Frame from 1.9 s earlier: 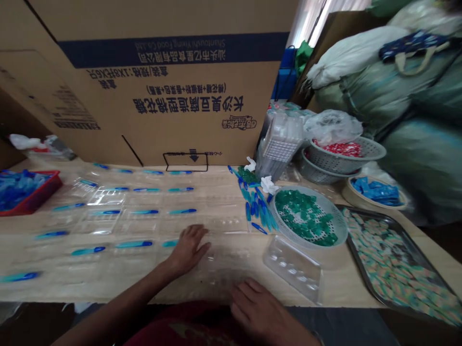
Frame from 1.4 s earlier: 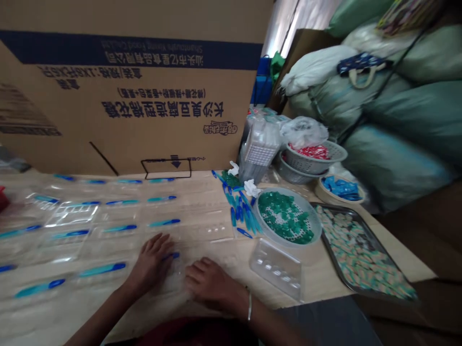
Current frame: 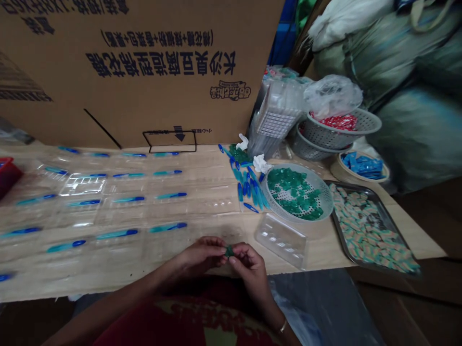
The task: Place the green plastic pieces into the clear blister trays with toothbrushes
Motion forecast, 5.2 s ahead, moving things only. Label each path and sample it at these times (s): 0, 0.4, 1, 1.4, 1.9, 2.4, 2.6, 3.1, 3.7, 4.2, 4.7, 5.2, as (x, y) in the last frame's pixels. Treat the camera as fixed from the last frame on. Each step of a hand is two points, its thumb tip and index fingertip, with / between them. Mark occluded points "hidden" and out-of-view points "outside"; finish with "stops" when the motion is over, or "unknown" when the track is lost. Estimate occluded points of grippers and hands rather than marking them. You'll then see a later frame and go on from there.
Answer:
small green plastic piece: (230, 252) (239, 230) (241, 236) (242, 241) stops
small green plastic piece: hidden hidden hidden hidden (233, 223) (228, 239) (228, 239) (231, 240) stops
small green plastic piece: hidden hidden hidden hidden hidden hidden hidden hidden hidden (233, 222) (226, 230) (225, 229)
left hand: (228, 252)/(225, 251) (227, 248)/(229, 245) (221, 243)/(224, 246) (224, 241)/(230, 237) (231, 222)/(230, 224) (213, 244)/(217, 240) (213, 244)/(216, 241) (214, 244)/(216, 243) (216, 243)/(222, 237) (234, 228)/(235, 220) (222, 232)/(227, 227) (224, 234)/(227, 236)
right hand: (229, 259)/(230, 257) (244, 239)/(237, 239) (242, 233)/(237, 232) (278, 194)/(274, 193) (236, 227)/(231, 222) (230, 241)/(223, 237) (232, 241)/(225, 237) (233, 242)/(228, 240) (278, 188)/(276, 191) (239, 221)/(238, 220) (226, 235)/(224, 230) (226, 232)/(224, 224)

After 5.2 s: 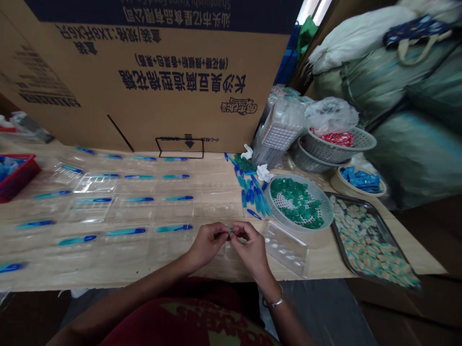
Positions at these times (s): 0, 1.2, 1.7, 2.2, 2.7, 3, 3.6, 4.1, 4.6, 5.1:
small green plastic piece: (232, 231) (229, 234) (230, 243) stops
small green plastic piece: hidden hidden hidden hidden hidden hidden (241, 223) (223, 231) (223, 236) (234, 233)
left hand: (231, 235)/(233, 237) (233, 235)/(229, 232) (235, 243)/(231, 239) (218, 247)/(223, 248) (225, 244)/(228, 247) (211, 237)/(219, 231) (226, 235)/(225, 226) (222, 233)/(218, 226) (220, 239)/(214, 226) (208, 247)/(209, 241)
right hand: (232, 233)/(231, 226) (232, 234)/(233, 234) (233, 242)/(233, 239) (234, 246)/(229, 250) (231, 250)/(226, 253) (275, 217)/(268, 214) (250, 220)/(247, 219) (224, 235)/(221, 231) (221, 238)/(215, 235) (235, 237)/(235, 236)

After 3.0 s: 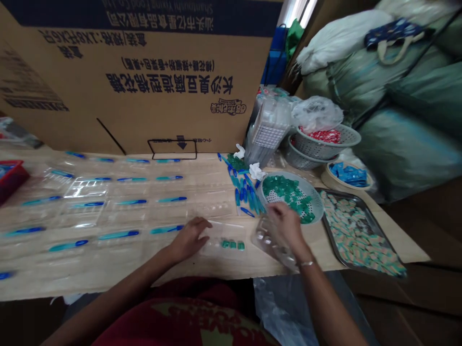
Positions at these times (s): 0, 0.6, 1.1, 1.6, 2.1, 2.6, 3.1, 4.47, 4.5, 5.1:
small green plastic piece: hidden (229, 221) (211, 229) (210, 234) (223, 231) (218, 234) (224, 235) (237, 234) stops
left hand: (203, 237)/(211, 231) (217, 234)/(216, 225) (212, 232)/(209, 226) (211, 238)/(205, 226) (200, 247)/(202, 241) (194, 241)/(193, 248) (175, 226)/(177, 228) (222, 250)/(225, 251) (222, 251)/(225, 252) (223, 252)/(222, 256)
right hand: (265, 214)/(259, 212) (240, 218)/(238, 217) (215, 234)/(212, 231) (212, 238)/(206, 235) (226, 236)/(227, 235) (225, 238)/(224, 240) (227, 239)/(226, 241) (283, 204)/(278, 202) (283, 205)/(278, 202) (280, 205)/(275, 203)

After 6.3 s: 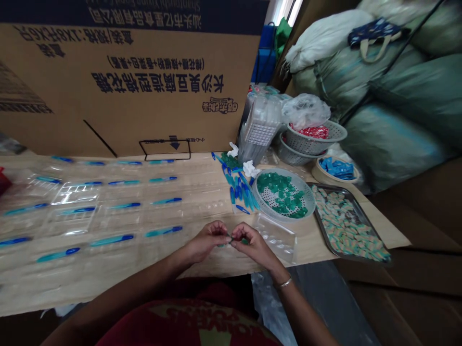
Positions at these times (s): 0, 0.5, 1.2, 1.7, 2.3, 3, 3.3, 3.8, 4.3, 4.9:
small green plastic piece: (231, 237) (228, 243) (223, 241) stops
small green plastic piece: hidden hidden hidden hidden (225, 221) (221, 222) (222, 226) (221, 227) (213, 233) (212, 236)
left hand: (232, 240)/(225, 234) (219, 245)/(223, 250) (227, 242)/(228, 249) (234, 216)/(233, 213) (224, 222)/(224, 217) (221, 226)/(217, 224) (220, 229)/(218, 228) (218, 228)/(215, 229) (213, 229)/(211, 224) (214, 241)/(215, 251)
right hand: (231, 241)/(233, 238) (229, 246)/(228, 248) (284, 203)/(280, 200) (254, 200)/(250, 198) (228, 220)/(229, 217) (224, 221)/(224, 218) (224, 228)/(220, 223) (222, 227)/(228, 231) (215, 237)/(212, 236) (254, 207)/(249, 206)

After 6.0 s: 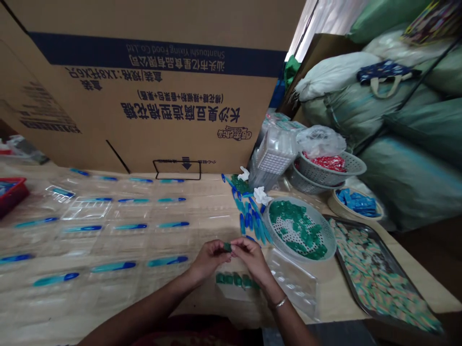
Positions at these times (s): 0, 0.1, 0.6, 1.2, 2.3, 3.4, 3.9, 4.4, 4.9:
small green plastic piece: (227, 247) (224, 247) (229, 230) hidden (230, 230) stops
small green plastic piece: hidden hidden hidden hidden hidden hidden (264, 219) (223, 221) (221, 204)
left hand: (234, 255)/(228, 254) (234, 256)/(225, 254) (179, 226)/(178, 225) (247, 231)/(264, 231) (218, 217)/(220, 214) (214, 218)/(216, 217) (261, 218)/(258, 212) (225, 224)/(223, 222) (210, 215)/(212, 214)
right hand: (229, 247)/(229, 245) (225, 251)/(226, 245) (233, 232)/(228, 234) (282, 218)/(275, 216) (231, 209)/(226, 208) (287, 215)/(284, 213) (263, 222)/(266, 223) (225, 223)/(228, 224) (224, 207)/(220, 207)

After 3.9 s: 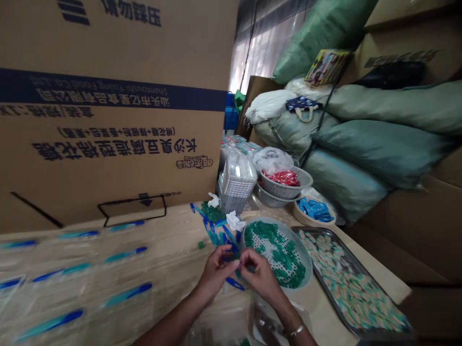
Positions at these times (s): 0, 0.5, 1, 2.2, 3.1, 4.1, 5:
small green plastic piece: (239, 261) (192, 280) (191, 248) stops
small green plastic piece: hidden hidden hidden (186, 280) (182, 284) (185, 253) (186, 250)
left hand: (236, 263)/(232, 252) (196, 281)/(193, 277) (178, 267)/(180, 267) (183, 281)/(181, 288) (184, 281)/(178, 289) (173, 268)/(177, 267) (186, 266)/(192, 262)
right hand: (239, 264)/(243, 264) (195, 280)/(200, 278) (195, 250)/(191, 252) (184, 286)/(193, 284) (182, 283)/(188, 282) (188, 256)/(183, 261) (260, 244)/(256, 242)

